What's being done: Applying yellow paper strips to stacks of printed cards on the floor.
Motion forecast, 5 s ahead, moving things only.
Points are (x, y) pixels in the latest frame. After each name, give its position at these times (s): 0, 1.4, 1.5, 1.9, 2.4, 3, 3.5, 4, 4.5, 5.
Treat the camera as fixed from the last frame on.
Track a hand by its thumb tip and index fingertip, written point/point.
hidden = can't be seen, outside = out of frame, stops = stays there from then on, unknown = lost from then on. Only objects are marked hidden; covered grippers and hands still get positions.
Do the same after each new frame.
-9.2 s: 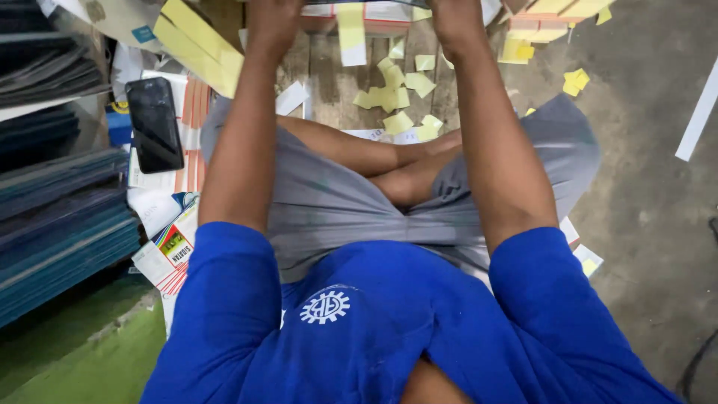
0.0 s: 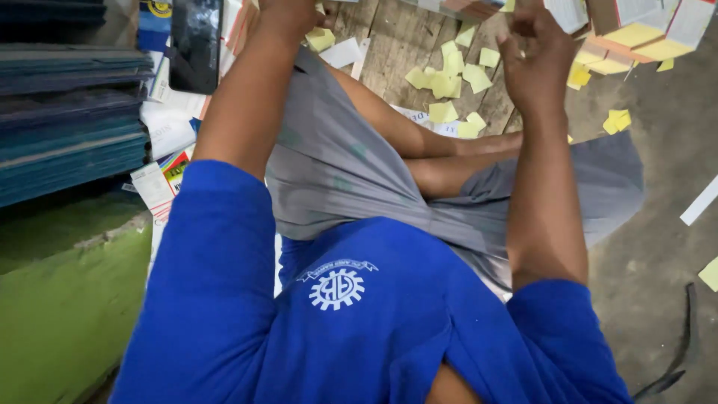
yellow paper strip: hidden outside outside outside (452, 27) outside outside hidden hidden hidden
left hand: (326, 20)/(311, 5) (459, 45)/(453, 42) (458, 45)/(457, 47) (446, 55)/(446, 57) (440, 60)/(432, 71) (503, 63)/(500, 69) (494, 50)/(492, 53) (484, 19)/(487, 20) (477, 16)/(463, 30) (482, 8)/(467, 24)
right hand: (506, 39)/(516, 22) (467, 34)/(463, 39) (471, 36)/(470, 34) (461, 51)/(462, 48) (440, 64)/(449, 51) (513, 65)/(538, 39) (492, 45)/(527, 13) (500, 23)/(501, 21) (491, 13)/(495, 20) unknown

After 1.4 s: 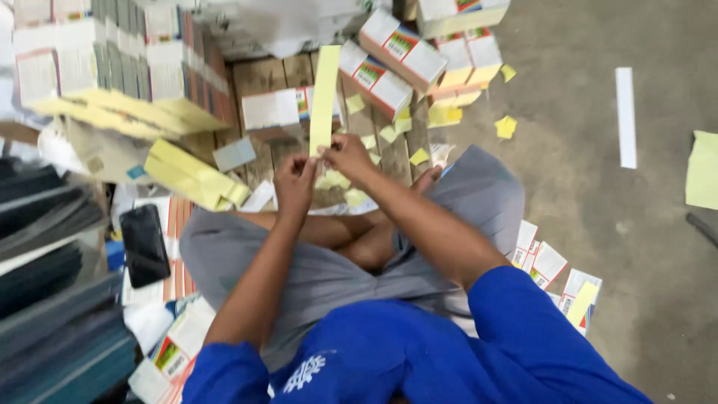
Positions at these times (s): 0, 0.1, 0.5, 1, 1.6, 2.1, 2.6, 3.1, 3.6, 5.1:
yellow paper strip: (324, 99) (322, 95) (319, 110) (308, 151) (348, 94) (330, 86) hidden hidden hidden (304, 130)
left hand: (312, 162)/(309, 161) (315, 160)/(316, 162) (314, 169)/(315, 170) (312, 174)/(312, 183) (359, 151)/(361, 154) (345, 148)/(346, 150) (325, 136)/(327, 135) (319, 137)/(317, 148) (318, 132)/(316, 144) (294, 131)/(296, 138)
right hand: (319, 150)/(320, 153) (321, 150)/(321, 149) (325, 160)/(325, 157) (318, 175)/(318, 164) (358, 152)/(362, 129) (344, 145)/(352, 116) (337, 132)/(336, 131) (324, 132)/(330, 134) unknown

